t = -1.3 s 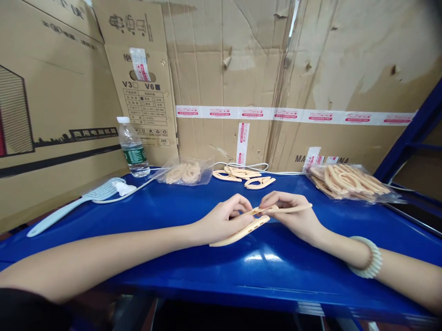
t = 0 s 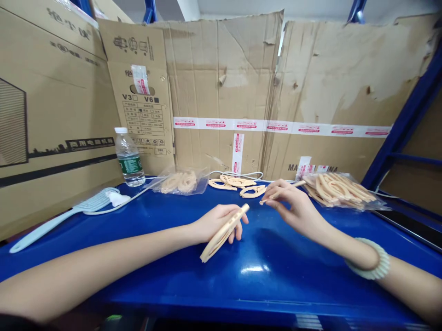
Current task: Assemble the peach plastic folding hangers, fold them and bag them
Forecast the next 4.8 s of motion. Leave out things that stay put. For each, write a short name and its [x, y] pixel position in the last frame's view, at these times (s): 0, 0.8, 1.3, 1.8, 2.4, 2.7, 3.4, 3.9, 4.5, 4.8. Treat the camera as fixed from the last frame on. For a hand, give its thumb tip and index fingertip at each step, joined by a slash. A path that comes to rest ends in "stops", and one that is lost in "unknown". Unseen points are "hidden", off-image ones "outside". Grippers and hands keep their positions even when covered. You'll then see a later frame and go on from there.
peach folding hanger: [224, 234] [229, 224] [242, 227] [241, 219] [236, 217] [225, 210] [226, 207] [227, 208] [234, 214] [240, 211]
peach hanger outer arm: [287, 188] [272, 207] stops
peach hanger inner arm: hidden hidden [254, 224] [264, 210] [286, 213] [296, 200] [266, 217] [260, 205] stops
left hand: [245, 211]/[245, 225] [225, 192]/[236, 200] [248, 213]/[245, 221] [241, 205]/[238, 212] [240, 207]/[240, 220] [227, 200]/[227, 208] [227, 198]/[227, 205] [227, 198]/[227, 206] [246, 218]/[241, 210] [243, 212]/[245, 204]
right hand: [270, 201]/[265, 206] [252, 255]/[238, 244] [255, 236]/[248, 235] [265, 229]/[255, 232] [266, 234]/[259, 241] [267, 222]/[262, 228] [274, 223]/[262, 222] [274, 226]/[265, 224] [265, 237]/[245, 229] [265, 230]/[247, 216]

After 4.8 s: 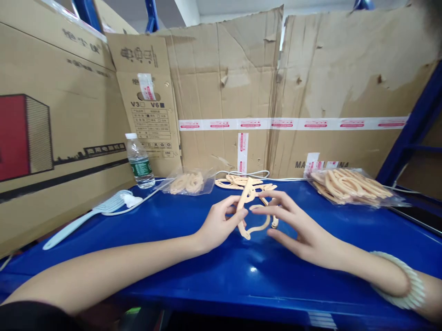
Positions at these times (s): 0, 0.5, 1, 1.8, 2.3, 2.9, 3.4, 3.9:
peach folding hanger: [247, 210] [242, 201] [245, 219] [241, 233] [228, 223] [242, 218] [245, 218] [249, 228]
peach hanger outer arm: hidden [273, 208] [282, 230] [271, 236] [280, 203] hidden hidden hidden
left hand: [250, 211]/[252, 202] [240, 206]/[246, 200] [245, 220]/[255, 210] [254, 226]/[243, 229] [235, 201]/[239, 201] [245, 203]/[237, 202] [241, 200]/[232, 189] [259, 239]/[257, 238]
right hand: [272, 228]/[254, 214] [272, 204]/[272, 203] [263, 216]/[257, 216] [263, 237]/[279, 252] [281, 203]/[270, 206] [268, 245]/[254, 236] [265, 240]/[263, 233] [262, 252]/[264, 241]

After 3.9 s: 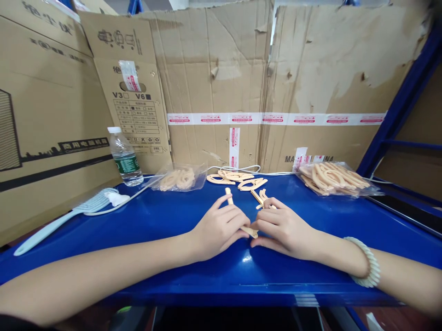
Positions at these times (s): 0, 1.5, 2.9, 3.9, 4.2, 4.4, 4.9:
peach folding hanger: [239, 221] [219, 194] stops
peach folding hanger: [252, 184] [252, 184] [252, 184] [251, 184] [252, 181] [257, 176] [251, 210]
peach hanger hook: hidden [258, 212] [239, 200] stops
left hand: [249, 231]/[247, 230] [235, 221]/[244, 227] [243, 233]/[252, 219] [239, 229]/[244, 229] [239, 229]/[240, 228] [239, 229]/[243, 228] [247, 214]/[248, 208]
right hand: [252, 243]/[254, 233] [253, 218]/[249, 217] [272, 212]/[270, 208] [258, 187]/[254, 180] [258, 185]/[261, 178] [264, 169]/[266, 169] [257, 197]/[255, 192]

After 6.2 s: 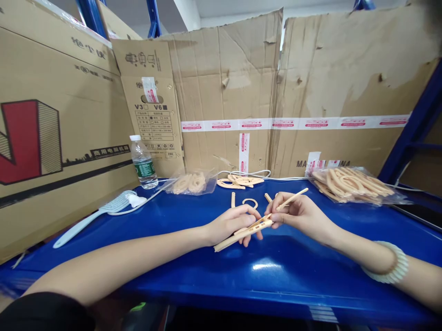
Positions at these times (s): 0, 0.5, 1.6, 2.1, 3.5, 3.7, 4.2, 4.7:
peach folding hanger: [246, 231] [242, 241] [237, 244] [231, 226] [253, 222] [249, 215] [239, 210] [239, 209]
peach hanger outer arm: [291, 200] [295, 220] [323, 278] [286, 190] hidden hidden hidden hidden
peach hanger inner arm: hidden hidden hidden hidden [267, 206] [287, 201] [290, 197] [264, 206]
left hand: [260, 220]/[260, 223] [259, 223]/[251, 238] [260, 222]/[247, 237] [250, 200]/[251, 214] [257, 212]/[256, 219] [255, 208]/[254, 222] [242, 195]/[239, 212] [242, 195]/[240, 211]
right hand: [269, 218]/[273, 214] [274, 222]/[265, 226] [286, 251]/[267, 253] [283, 199]/[280, 182] [264, 235]/[264, 237] [270, 225]/[269, 232] [277, 208]/[267, 205] [269, 221]/[260, 225]

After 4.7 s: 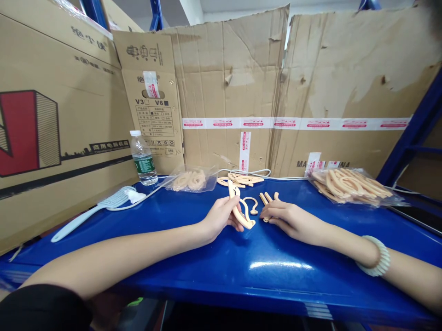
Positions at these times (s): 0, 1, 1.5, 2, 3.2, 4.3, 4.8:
peach folding hanger: [240, 207] [249, 213] [251, 213] [252, 207] [243, 227] [233, 222] [242, 224]
peach hanger outer arm: hidden hidden hidden [284, 212] [271, 228] [288, 204] hidden
left hand: [243, 193]/[241, 209] [256, 205]/[254, 209] [256, 211]/[256, 214] [251, 206]/[256, 208] [245, 222]/[244, 224] [240, 193]/[235, 200] [248, 198]/[238, 201]
right hand: [269, 220]/[260, 223] [268, 232]/[256, 225] [272, 224]/[258, 214] [274, 199]/[272, 201] [265, 228]/[273, 241] [296, 202]/[289, 208] [267, 237]/[252, 228]

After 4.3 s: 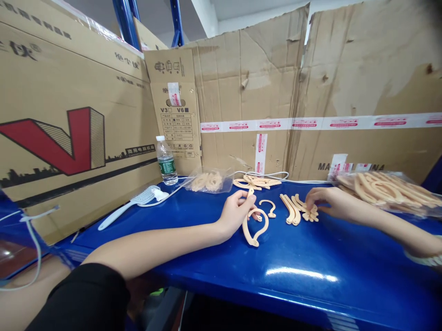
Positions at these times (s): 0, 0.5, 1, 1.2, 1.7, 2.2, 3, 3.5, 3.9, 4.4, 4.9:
peach folding hanger: [251, 222] [261, 225] [264, 220] [266, 217] [272, 234] [243, 200] [255, 200] [256, 197] stops
peach hanger outer arm: [305, 209] hidden hidden hidden hidden hidden hidden [309, 207] [312, 200] [321, 197] [321, 197]
peach hanger inner arm: [295, 211] [295, 211] [295, 211] [295, 211] [295, 211] [295, 211] [295, 211] [295, 211] [295, 211] [301, 205] [307, 197]
peach hanger outer arm: [309, 211] hidden hidden hidden hidden hidden hidden [312, 211] [317, 203] [327, 200] [327, 200]
peach hanger outer arm: [310, 211] hidden hidden hidden hidden hidden hidden [314, 211] [319, 204] [331, 202] [331, 202]
peach hanger inner arm: [289, 211] [289, 211] [289, 211] [289, 211] [289, 211] [289, 211] [289, 211] [289, 211] [289, 211] [294, 205] [301, 197]
peach hanger outer arm: [309, 208] hidden hidden hidden hidden hidden hidden [312, 209] [317, 202] [325, 198] [325, 198]
peach hanger hook: hidden hidden [284, 207] [291, 208] [294, 221] [302, 222] [272, 208] [274, 208] [274, 208] [274, 208] [271, 204]
left hand: [258, 195]/[253, 201] [266, 200]/[256, 202] [265, 199]/[253, 195] [263, 202]/[253, 184] [280, 238]/[276, 234] [269, 228]/[270, 234] [253, 217]/[254, 222] [260, 219]/[265, 217] [260, 218]/[264, 219] [260, 218]/[264, 220] [260, 216]/[262, 216]
right hand: [319, 206]/[310, 213] [287, 240]/[271, 230] [286, 240]/[281, 234] [286, 238]/[286, 233] [286, 241]/[289, 239] [286, 222]/[291, 233] [275, 216]/[272, 212] [312, 225]/[301, 212] [319, 213]/[312, 208] [293, 223]/[287, 218] [286, 228]/[269, 213]

